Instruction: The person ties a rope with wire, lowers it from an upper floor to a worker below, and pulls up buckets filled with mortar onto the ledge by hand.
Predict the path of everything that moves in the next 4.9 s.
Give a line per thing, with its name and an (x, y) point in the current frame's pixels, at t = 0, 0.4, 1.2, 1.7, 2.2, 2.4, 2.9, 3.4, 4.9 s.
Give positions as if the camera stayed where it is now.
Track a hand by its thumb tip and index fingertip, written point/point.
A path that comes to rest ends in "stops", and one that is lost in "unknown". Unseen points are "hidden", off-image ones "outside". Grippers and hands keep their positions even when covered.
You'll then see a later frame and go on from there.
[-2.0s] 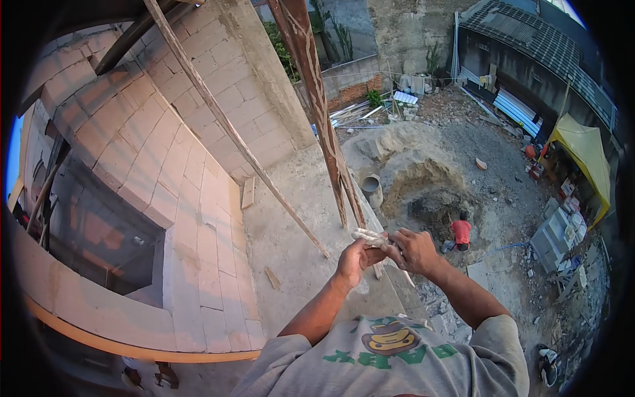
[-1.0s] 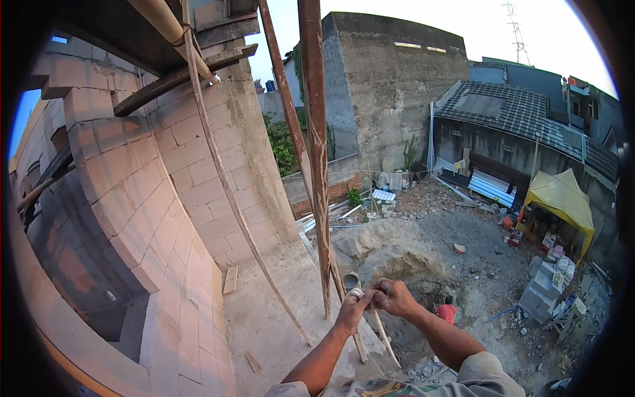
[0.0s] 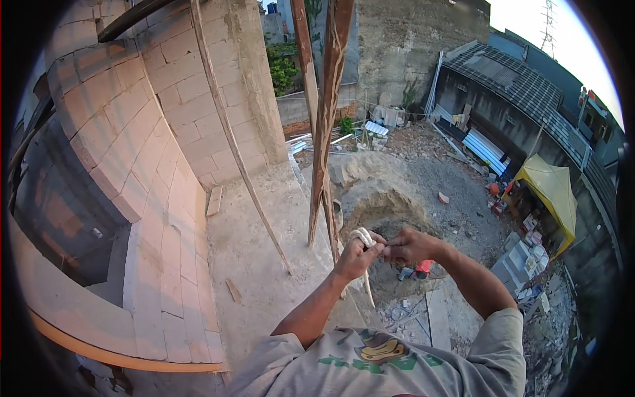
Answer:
white twisted rope: (364, 239) (363, 229) (374, 201) (356, 146) (297, 82) (292, 74) (316, 103) (342, 135) (311, 61)
thin dark tie wire: (386, 245) (385, 232) (393, 198) (399, 105) outside (318, 19) hidden hidden (328, 32)
left hand: (382, 246)/(383, 243) (378, 228)/(378, 228) (391, 204)/(385, 200) (375, 133)/(374, 133) (311, 65)/(321, 74) (310, 60)/(318, 71) unknown
right hand: (385, 251)/(390, 262) (392, 225)/(388, 238) (403, 203)/(402, 194) (427, 94)/(432, 92) (273, 44)/(260, 43) (327, 59)/(321, 54) unknown

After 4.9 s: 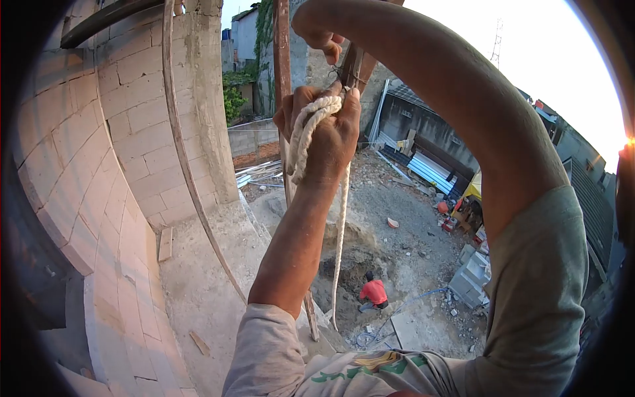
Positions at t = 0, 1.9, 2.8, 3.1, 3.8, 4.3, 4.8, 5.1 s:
white twisted rope: (322, 109) (296, 203) (316, 271) (339, 279) (299, 221) (285, 242) (320, 272) (322, 275)
thin dark tie wire: (342, 73) hidden hidden hidden (301, 175) (295, 223) (285, 241) (313, 211)
left hand: (354, 99)/(338, 89) (280, 79)/(271, 78) (277, 118)/(260, 127) (287, 129)/(266, 134) (286, 193)/(280, 193) (279, 228)/(270, 228) stops
right hand: (322, 43)/(319, 36) (382, 114)/(371, 109) (298, 163)/(295, 160) (329, 140)/(322, 136) (328, 173)/(321, 172) (303, 227)/(302, 229) (294, 239)/(298, 238) (308, 219)/(308, 221)

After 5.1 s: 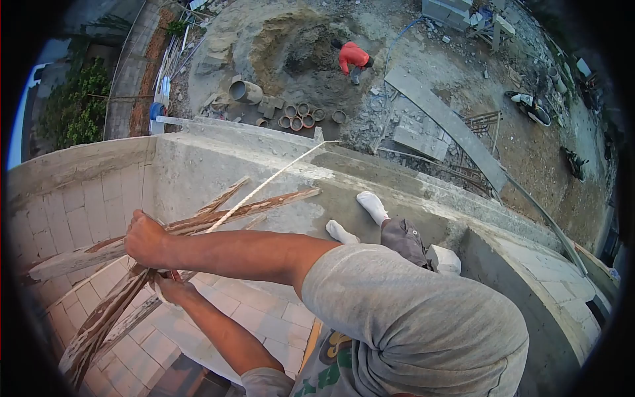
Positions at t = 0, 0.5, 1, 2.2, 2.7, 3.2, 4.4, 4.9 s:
white twisted rope: (233, 210) (179, 273) hidden (202, 242) (196, 241) (190, 253) (207, 245) (211, 239)
thin dark tie wire: (144, 198) (133, 188) hidden (182, 253) (180, 222) (140, 232) (198, 239) (169, 222)
left hand: (152, 270)/(153, 267) (169, 257)/(168, 254) (169, 240)/(175, 234) (216, 298)/(207, 283) (180, 246)/(175, 243) (171, 261)/(172, 258) (198, 262)/(197, 249) (198, 254)/(200, 246)
right hand: (144, 248)/(147, 244) (139, 244)/(141, 242) (198, 222)/(194, 218) (182, 261)/(185, 267) (213, 228)/(218, 230) (164, 237)/(163, 235) (229, 244)/(233, 254) (206, 231)/(210, 240)

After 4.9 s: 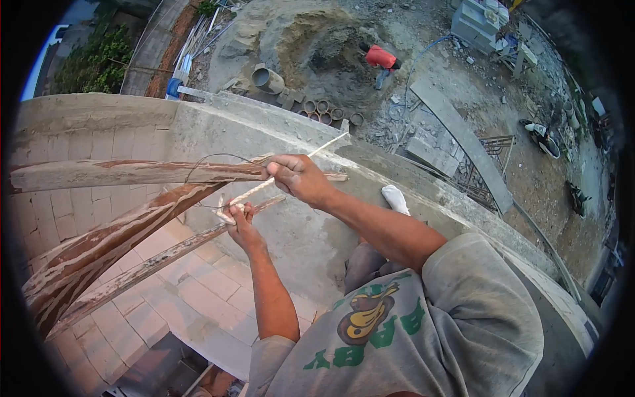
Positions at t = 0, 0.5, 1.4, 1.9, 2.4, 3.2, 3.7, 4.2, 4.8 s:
white twisted rope: (248, 194) (306, 176) (298, 162) (298, 162) (285, 175) (289, 168) (318, 162) (315, 148) (298, 189)
thin dark tie wire: (210, 157) (215, 171) (223, 192) (210, 196) (231, 210) (223, 193) (228, 202) (216, 191) (233, 208)
left hand: (231, 207)/(232, 200) (268, 209)/(263, 205) (229, 203)/(228, 198) (223, 206)/(231, 207) (213, 213)/(216, 206) (212, 202)/(215, 192) (216, 204)/(216, 200) (196, 214)/(201, 212) (201, 196)/(210, 198)
right hand: (268, 165)/(267, 180) (200, 180)/(201, 180) (245, 181)/(243, 177) (211, 170)/(205, 166) (240, 196)/(242, 199) (235, 200)/(249, 197) (252, 204)/(265, 203) (252, 173)/(258, 170) (249, 211)/(256, 218)

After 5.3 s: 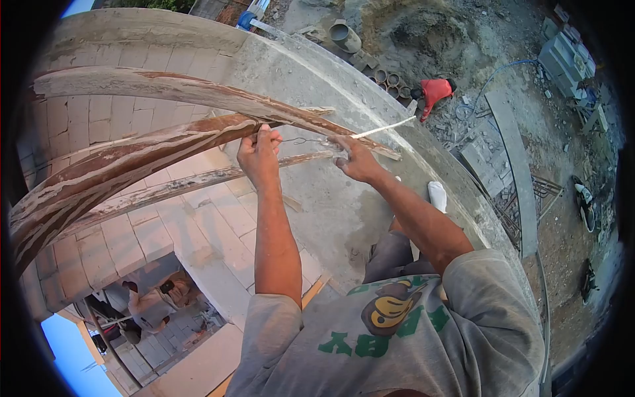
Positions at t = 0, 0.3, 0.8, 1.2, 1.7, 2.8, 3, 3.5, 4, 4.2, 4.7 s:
white twisted rope: (359, 136) (358, 134) (365, 133) (376, 148) (383, 148) (416, 191) (401, 238) (388, 247) (393, 176) (411, 200) (436, 193)
thin dark tie wire: (300, 140) (289, 139) (279, 140) (277, 140) (278, 140) (291, 141) stops
round mortar bucket: hidden hidden hidden hidden hidden hidden hidden hidden hidden (451, 158) (476, 140)
left hand: (265, 126)/(269, 134) (299, 146)/(294, 145) (307, 138)/(307, 137) (309, 134)/(313, 131) (316, 139)/(321, 134) (402, 197)/(398, 172) (456, 199)/(456, 186) (394, 206)/(415, 228) (402, 207)/(385, 187) (430, 208)/(421, 188) (433, 215)/(447, 227)
right hand: (337, 159)/(331, 139) (332, 161)/(327, 140) (331, 157)/(329, 146) (340, 151)/(340, 150) (341, 145)/(340, 156) (431, 205)/(432, 207) (421, 231)/(416, 229) (432, 195)/(430, 182) (416, 192)/(420, 198) (420, 219)/(420, 221) (479, 166)/(478, 159)

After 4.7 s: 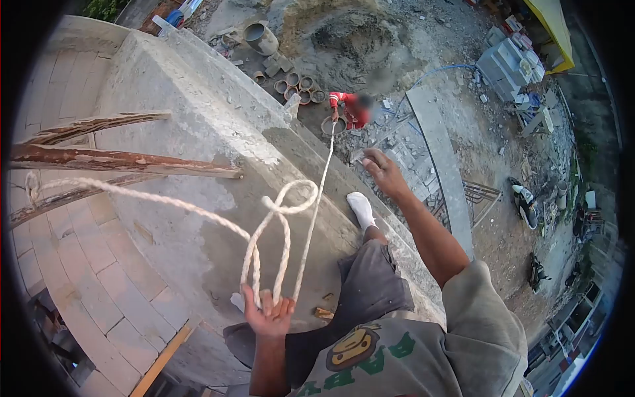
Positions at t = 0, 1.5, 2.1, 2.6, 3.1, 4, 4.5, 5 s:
white twisted rope: (278, 233) (403, 232) (329, 260) (256, 262) (259, 285) outside outside hidden
round mortar bucket: (333, 126) (480, 169) (399, 170) (379, 185) (377, 200) outside outside hidden
left hand: (240, 286)/(268, 314) (347, 198)/(372, 212) (306, 247)/(331, 270) (203, 293)/(214, 289) (208, 307)/(217, 300) unknown
right hand: (361, 181)/(362, 169) (399, 343)/(406, 286) (407, 191)/(395, 204) (428, 183)/(413, 192) (434, 167)/(419, 185) unknown

